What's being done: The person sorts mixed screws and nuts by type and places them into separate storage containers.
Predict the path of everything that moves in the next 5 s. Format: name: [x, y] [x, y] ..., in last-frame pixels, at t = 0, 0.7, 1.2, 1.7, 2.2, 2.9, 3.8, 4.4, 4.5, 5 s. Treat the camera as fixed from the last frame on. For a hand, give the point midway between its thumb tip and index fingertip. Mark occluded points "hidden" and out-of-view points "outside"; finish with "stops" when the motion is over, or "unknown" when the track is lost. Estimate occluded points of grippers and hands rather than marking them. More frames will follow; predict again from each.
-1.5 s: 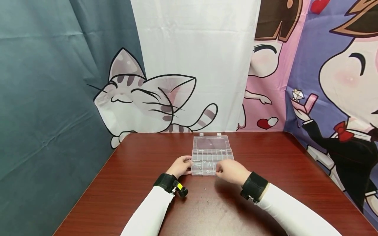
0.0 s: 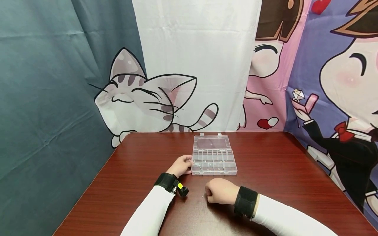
right hand: [206, 197] [220, 165] [228, 161] [228, 161] [226, 159] [203, 182] [199, 197] [202, 189] [204, 183] [222, 161]

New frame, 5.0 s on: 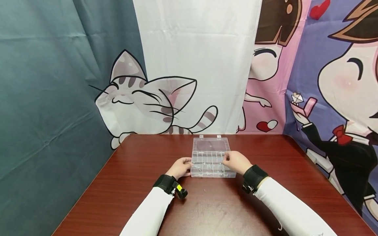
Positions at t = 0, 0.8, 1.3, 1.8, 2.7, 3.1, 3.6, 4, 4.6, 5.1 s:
right hand: [221, 163] [228, 163] [227, 163] [221, 164] [199, 190] [201, 191] [203, 190] [203, 192] [214, 169] [225, 163]

